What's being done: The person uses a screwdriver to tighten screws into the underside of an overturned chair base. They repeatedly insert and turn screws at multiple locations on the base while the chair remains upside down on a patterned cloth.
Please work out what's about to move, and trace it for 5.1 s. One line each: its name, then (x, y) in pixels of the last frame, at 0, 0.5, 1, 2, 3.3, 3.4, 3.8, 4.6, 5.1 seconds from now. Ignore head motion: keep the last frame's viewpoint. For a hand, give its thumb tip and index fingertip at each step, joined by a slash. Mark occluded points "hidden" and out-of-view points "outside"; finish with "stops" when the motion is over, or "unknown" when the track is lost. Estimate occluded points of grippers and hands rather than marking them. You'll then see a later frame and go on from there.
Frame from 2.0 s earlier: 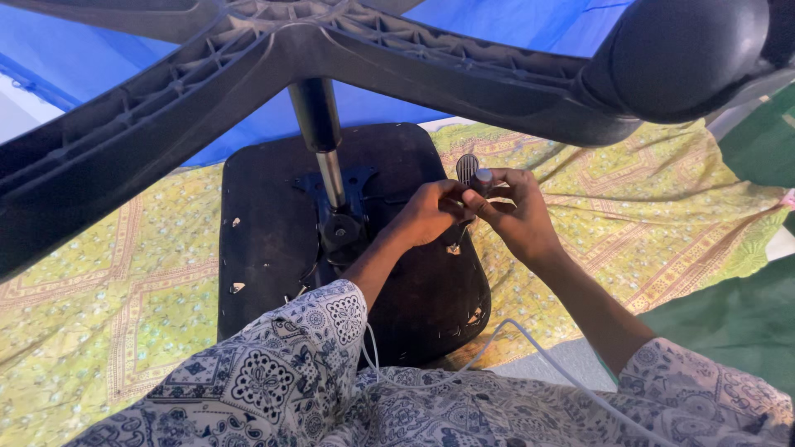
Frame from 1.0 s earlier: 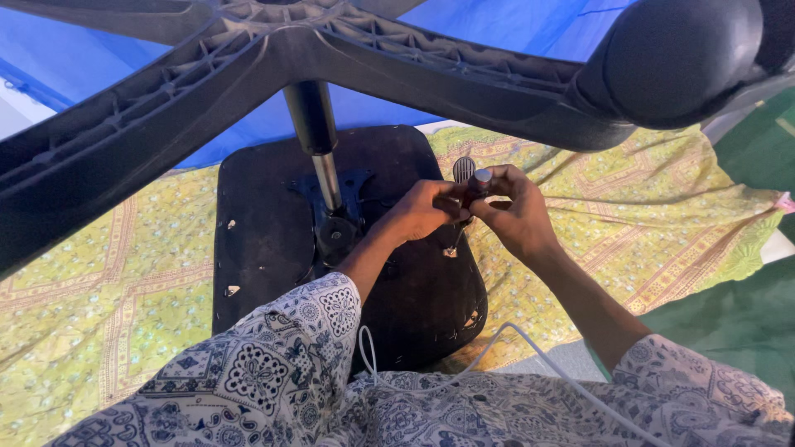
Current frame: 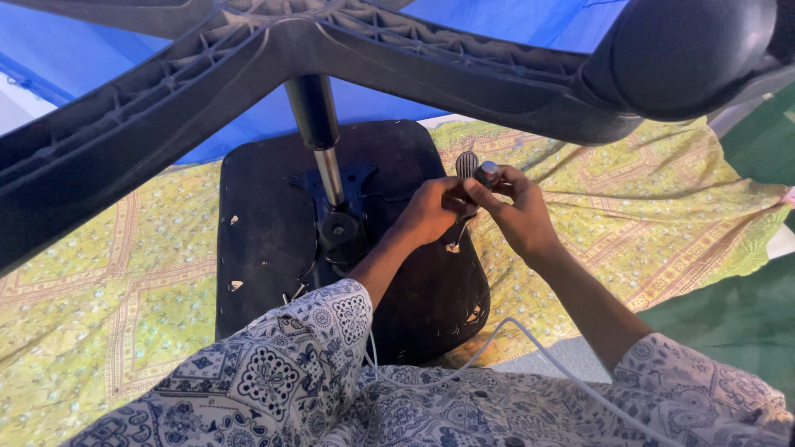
right hand: (473, 189)/(478, 187) (481, 185)/(481, 171) (478, 187)/(478, 176) (483, 190)/(488, 178) (470, 190)/(483, 175) (471, 190)/(485, 176) (484, 185)/(481, 166) (482, 188)/(481, 172) (486, 187)/(487, 178)

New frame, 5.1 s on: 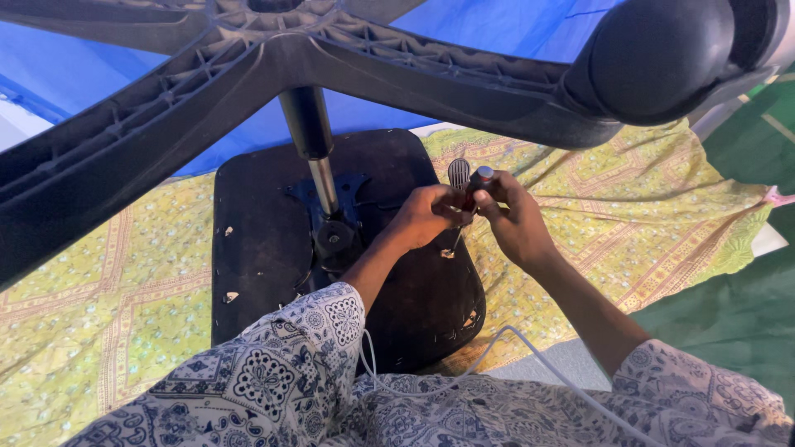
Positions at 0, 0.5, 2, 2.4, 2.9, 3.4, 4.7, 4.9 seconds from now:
screwdriver with dark red handle and silver cap: (472, 196) (470, 212) (480, 210) (478, 210) (485, 215) (485, 216) (490, 204) (486, 203)
small metal screw: (448, 252) hidden (300, 299) hidden hidden hidden hidden hidden
left hand: (470, 219)/(468, 205) (468, 241)/(455, 224) (306, 305)/(305, 289) (318, 317)/(296, 286) (352, 276)/(347, 272) (495, 117)/(504, 116) (534, 40)/(517, 49) (488, 36)/(484, 64)
right hand: (478, 193)/(479, 183) (467, 210)/(474, 196) (478, 201)/(486, 191) (475, 201)/(485, 191) (483, 205)/(493, 199) (480, 214)/(490, 203) (481, 216)/(486, 203) (477, 214)/(483, 202)

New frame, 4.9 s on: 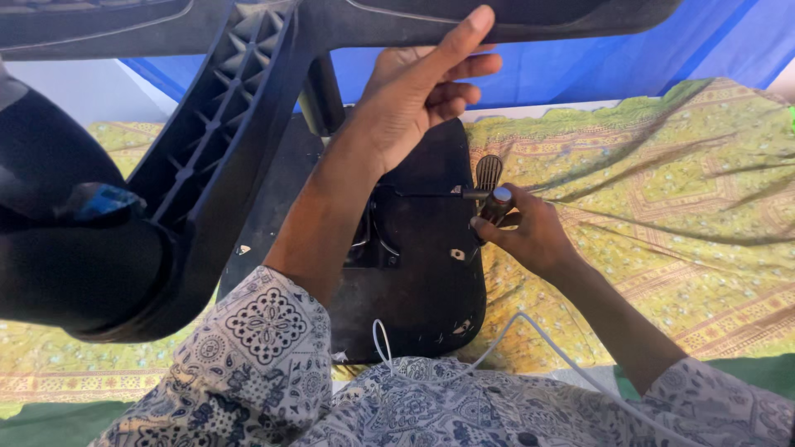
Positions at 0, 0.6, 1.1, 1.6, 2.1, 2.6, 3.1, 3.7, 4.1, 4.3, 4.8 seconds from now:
screwdriver with dark red handle and silver cap: (491, 215) (479, 203) (477, 202) (495, 125) (482, 147) (478, 145) (480, 143) (482, 144) (481, 142) (478, 142) (474, 136)
black five-legged chair base with casters: (273, 5) outside stops
left hand: (470, 33)/(487, 62) (451, 43)/(466, 64) (437, 139)/(438, 138) (444, 204)/(441, 188) (444, 213)/(447, 192) (445, 212)/(447, 190) (445, 213)/(448, 190) (444, 209)/(451, 191) (442, 207)/(450, 191) (446, 176)/(449, 164) (479, 155)/(476, 135)
right hand: (477, 225)/(489, 213) (463, 221)/(477, 200) (462, 222)/(473, 201) (489, 134)/(507, 116) (472, 155)/(488, 135) (469, 155)/(485, 133) (471, 153)/(487, 134) (474, 154)/(490, 136) (472, 153)/(487, 135) (468, 153)/(481, 127) (469, 142)/(484, 120)

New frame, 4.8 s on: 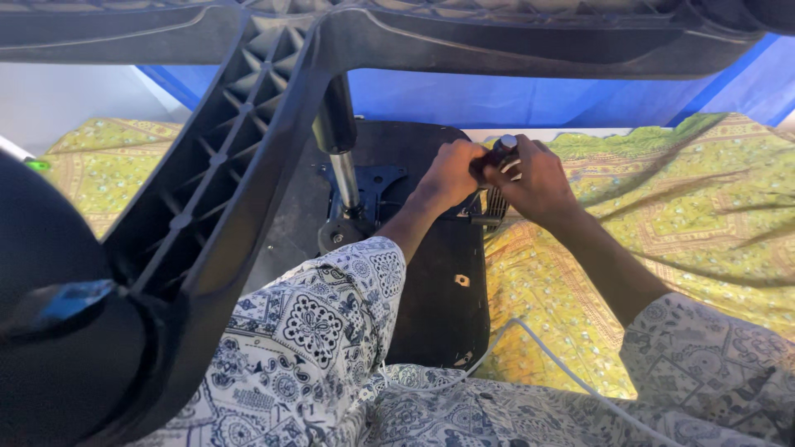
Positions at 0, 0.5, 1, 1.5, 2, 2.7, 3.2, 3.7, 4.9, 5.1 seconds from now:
left hand: (493, 181)/(491, 160) (490, 188)/(487, 171) (481, 184)/(487, 171) (490, 185)/(484, 168) (473, 174)/(481, 159) (483, 172)/(482, 160) (484, 172)/(484, 162) (483, 176)/(482, 161) stops
right hand: (485, 169)/(502, 148) (485, 158)/(497, 147) (500, 177)/(489, 162) (473, 164)/(491, 144) (481, 163)/(490, 134) (485, 158)/(489, 139) (479, 158)/(492, 141) (474, 158)/(491, 137) (482, 159)/(495, 145) (486, 159)/(492, 142)

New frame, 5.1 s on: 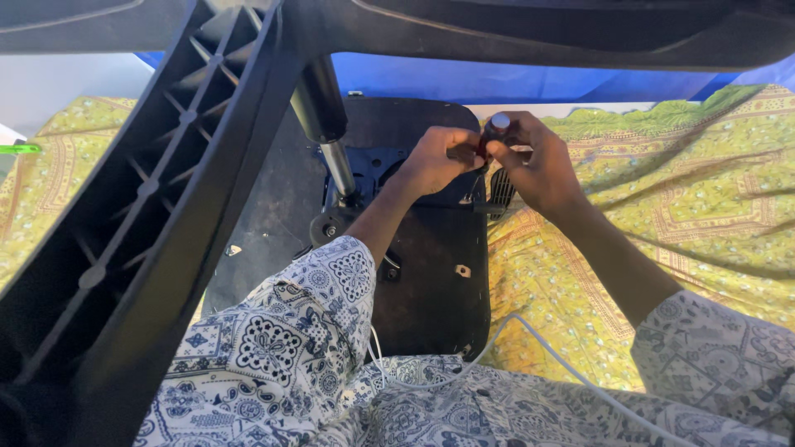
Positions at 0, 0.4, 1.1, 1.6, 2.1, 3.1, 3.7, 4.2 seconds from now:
right hand: (489, 147)/(497, 126) (476, 155)/(495, 140) (483, 150)/(501, 129) (479, 149)/(492, 126) (488, 147)/(499, 125) (471, 152)/(480, 131) (491, 140)/(494, 124) (485, 140)/(496, 123)

